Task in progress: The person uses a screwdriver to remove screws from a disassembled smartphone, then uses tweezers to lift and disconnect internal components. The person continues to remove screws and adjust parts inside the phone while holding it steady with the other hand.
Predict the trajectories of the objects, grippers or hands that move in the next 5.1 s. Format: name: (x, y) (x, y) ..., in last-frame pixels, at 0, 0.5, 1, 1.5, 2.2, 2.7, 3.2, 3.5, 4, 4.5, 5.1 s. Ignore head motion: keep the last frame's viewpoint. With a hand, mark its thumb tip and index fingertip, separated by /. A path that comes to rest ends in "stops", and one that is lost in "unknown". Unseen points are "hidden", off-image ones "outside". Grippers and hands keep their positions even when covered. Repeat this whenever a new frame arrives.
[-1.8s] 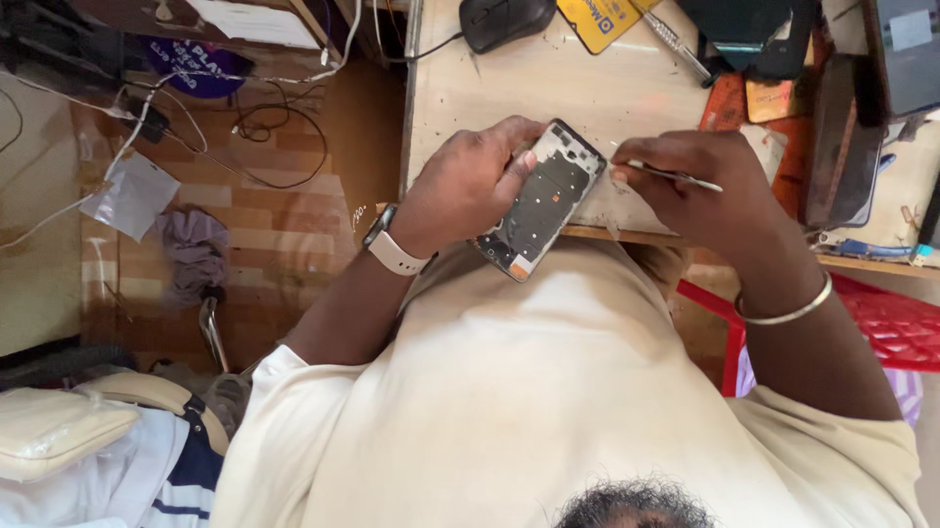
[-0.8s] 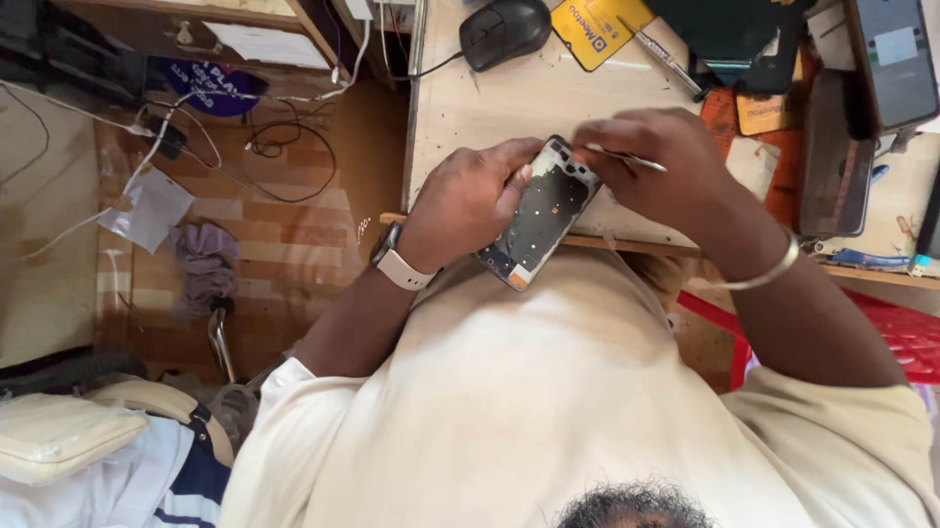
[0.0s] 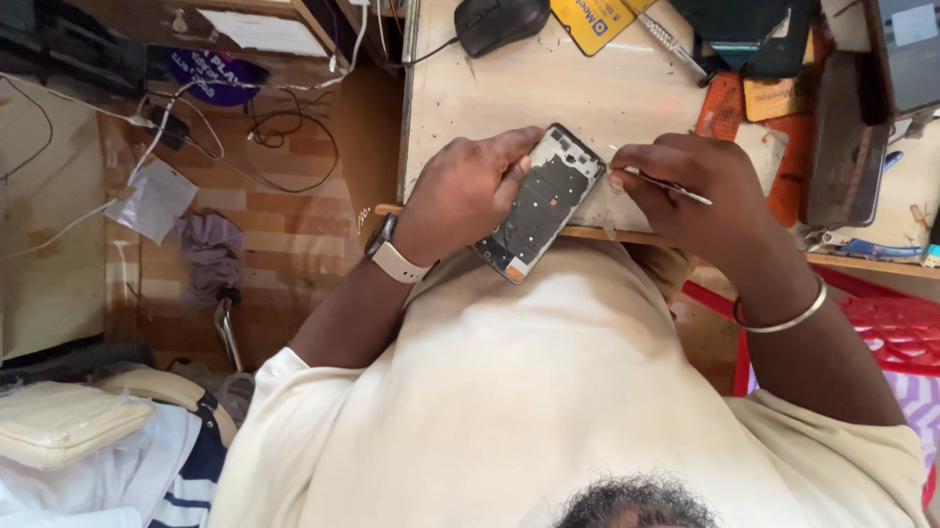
disassembled smartphone: (539, 202) (540, 196) (539, 196) (538, 193) (537, 191) (545, 180) (521, 140) stops
metal tweezers: (661, 183) (692, 124) (620, 135) (669, 116) (679, 79) (695, 95) (667, 113) (681, 113) (725, 87) (700, 71) (685, 65)
left hand: (523, 160)/(537, 133) (521, 153)/(538, 122) (522, 158)/(537, 122) (511, 160)/(525, 126) (514, 157)/(528, 124) (486, 143)/(509, 108) (495, 168)/(459, 99) (496, 165)/(460, 99) (502, 176)/(466, 102) (507, 178)/(460, 113) (507, 184)/(459, 124)
right hand: (613, 176)/(619, 165) (626, 110)/(606, 95) (603, 142)/(583, 131) (591, 115)/(594, 110) (603, 89)/(612, 78) (571, 100)/(579, 84) (580, 112)/(583, 101) (603, 101)/(598, 93) (582, 84)/(592, 71) (594, 120)/(604, 97) (597, 115)/(590, 117)

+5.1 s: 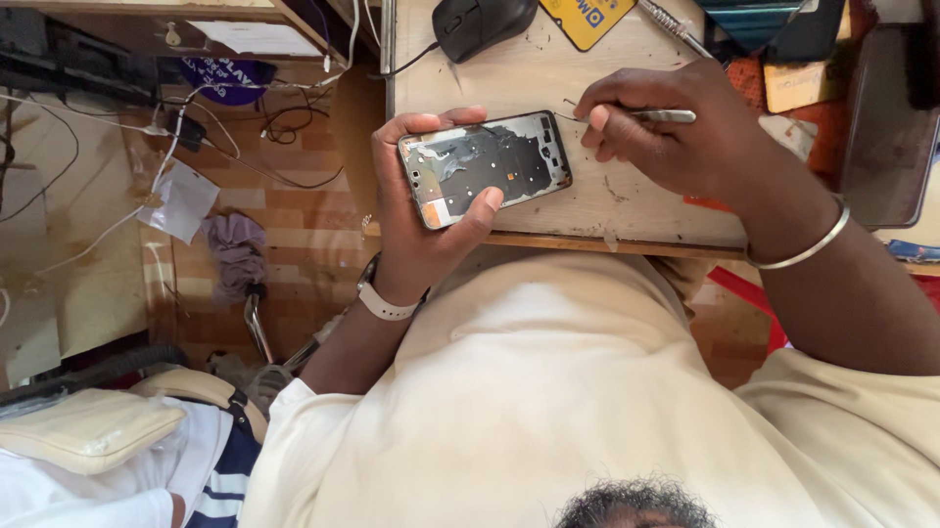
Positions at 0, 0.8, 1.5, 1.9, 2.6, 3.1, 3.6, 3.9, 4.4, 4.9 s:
disassembled smartphone: (485, 169) (481, 85) (481, 101) (527, 119) (584, 77) stops
metal tweezers: (632, 116) (634, 116) (624, 105) (635, 148) (635, 148) (635, 148) (635, 148) (635, 148) hidden hidden
silver precision screwdriver: (673, 26) (673, 26) (673, 26) (672, 18) (694, 55) (633, 132) (623, 130) (613, 138) (607, 150) (611, 125)
left hand: (495, 195)/(439, 136) (482, 142)/(462, 103) (468, 141)/(460, 97) (501, 144)/(472, 65) (571, 166)/(565, 91) (562, 166)/(561, 117) (563, 165)/(563, 119) (566, 163)/(562, 120) (589, 137)/(594, 78) (583, 130)/(591, 90)
right hand: (590, 115)/(585, 115) (573, 113)/(562, 101) (580, 122)/(634, 115) (677, 50)/(693, 40) (695, 40)/(706, 29) (622, 89)/(643, 54) (612, 91)/(628, 53) (605, 101)/(613, 63) (576, 100)/(569, 43) (584, 100)/(591, 25)

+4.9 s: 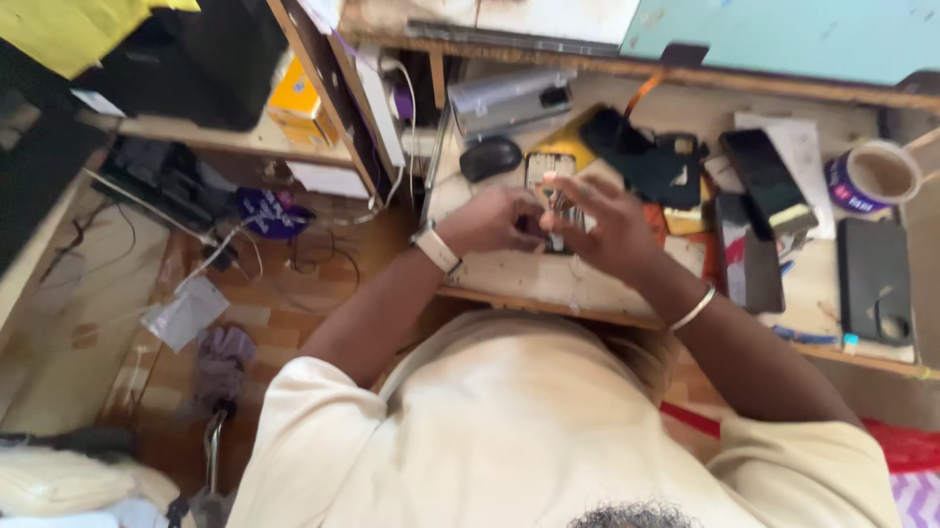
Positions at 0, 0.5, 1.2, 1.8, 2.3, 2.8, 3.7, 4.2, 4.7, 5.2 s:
silver precision screwdriver: (557, 204) (553, 210) (552, 220) (552, 212) (552, 211) (555, 210) (554, 207) (555, 209) (582, 193) (589, 200)
left hand: (548, 250)/(553, 225) (530, 254)/(533, 239) (534, 257)/(536, 244) (542, 253)/(549, 236) (544, 249)/(551, 234) (544, 250)/(552, 235) (543, 250)/(544, 237) (545, 251)/(542, 238) (544, 252)/(539, 242) (520, 241)/(506, 232)
right hand: (548, 224)/(550, 180) (540, 233)/(547, 181) (547, 231)/(543, 192) (545, 229)/(550, 179) (540, 230)/(543, 179) (545, 227)/(553, 172) (550, 228)/(553, 169) (549, 231)/(550, 171) (572, 209)/(598, 149) (574, 218)/(594, 169)

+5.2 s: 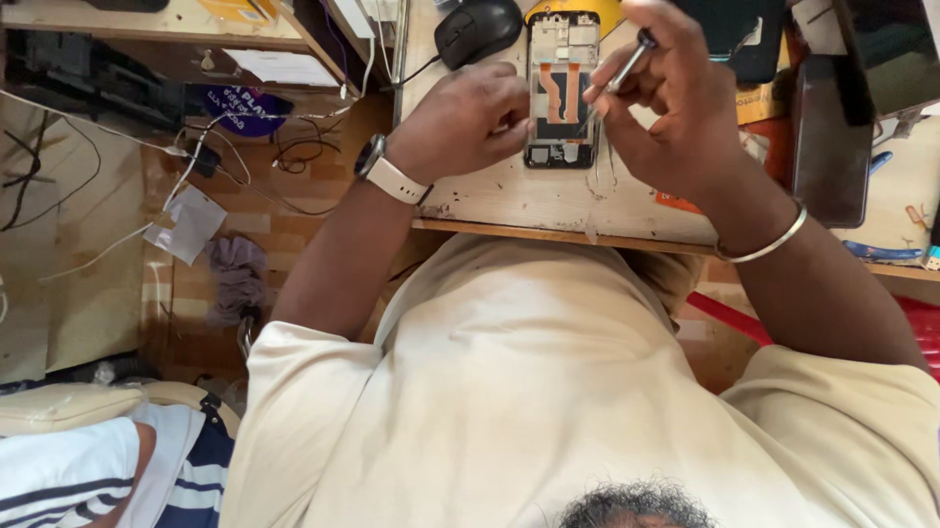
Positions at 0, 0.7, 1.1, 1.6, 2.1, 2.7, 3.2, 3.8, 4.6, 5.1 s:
silver precision screwdriver: (624, 69) (587, 107) (625, 94) (620, 101) (610, 109) (614, 99) (618, 95) (616, 94) (612, 102) (604, 102)
left hand: (529, 128)/(511, 117) (517, 135)/(516, 123) (546, 173)/(550, 134) (539, 174)/(532, 146) stops
right hand: (601, 95)/(637, 18) (575, 129)/(586, 63) (609, 114)/(623, 55) (611, 118)/(615, 65) (601, 134)/(599, 77) (605, 115)/(603, 47) (608, 111)/(607, 48) (607, 110)/(605, 44) (597, 114)/(584, 67) (589, 117)/(575, 60)

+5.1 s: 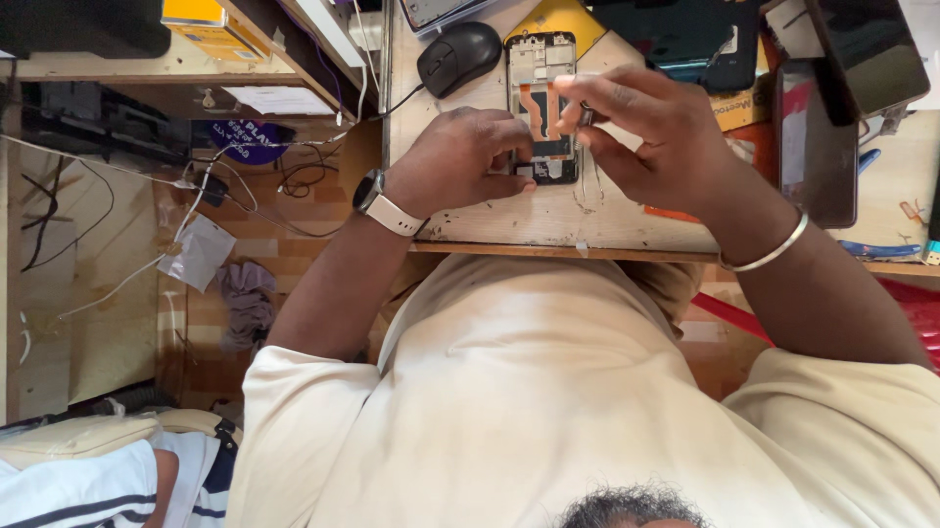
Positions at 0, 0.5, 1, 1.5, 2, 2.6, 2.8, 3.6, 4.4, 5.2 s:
silver precision screwdriver: (585, 117) (585, 122) (585, 122) (583, 118) (587, 107) (595, 97) (585, 116) (553, 140) (512, 159) (518, 156)
left hand: (530, 191)/(517, 162) (530, 190)/(518, 161) (529, 190)/(517, 162) (528, 191)/(518, 162) (529, 191)/(516, 162) (529, 161)/(520, 155) (517, 154)/(489, 152) (517, 188)/(519, 158) (511, 176)/(509, 140) (511, 177)/(516, 143)
right hand: (572, 131)/(552, 79) (586, 136)/(554, 80) (580, 136)/(557, 80) (572, 140)/(550, 73) (575, 141)/(571, 58) (574, 125)/(610, 50) (568, 143)/(585, 65) (544, 159)/(543, 95) (520, 167)/(473, 129) (530, 156)/(488, 103)

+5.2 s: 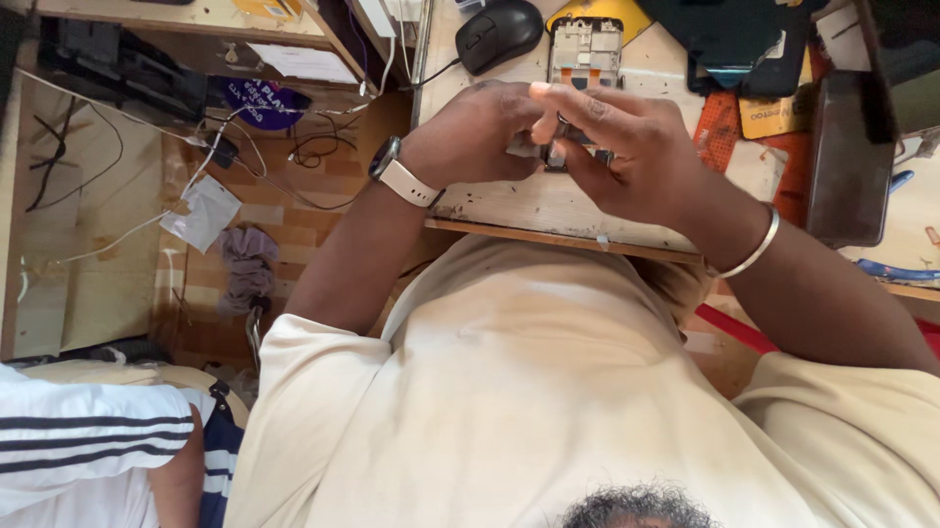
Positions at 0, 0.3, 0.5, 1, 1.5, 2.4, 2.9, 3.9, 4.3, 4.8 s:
silver precision screwdriver: (549, 141) (553, 141) (552, 136) (556, 129) (579, 115) (575, 113) (545, 144) (534, 141) (552, 121) (552, 121)
left hand: (534, 164)/(543, 129) (533, 163)/(537, 135) (534, 165)/(533, 138) (534, 165)/(536, 138) (537, 175)/(534, 143) (540, 175)/(545, 125) (536, 176)/(525, 137) (537, 172)/(532, 131) (536, 174)/(530, 138) (535, 172)/(531, 140)
right hand: (560, 143)/(528, 82) (564, 145)/(534, 91) (546, 147)/(528, 84) (544, 155)/(538, 77) (567, 136)/(572, 67) (565, 130)/(560, 61) (543, 142)/(524, 107) (540, 146)/(530, 125) (551, 124)/(534, 95) (550, 124)/(536, 86)

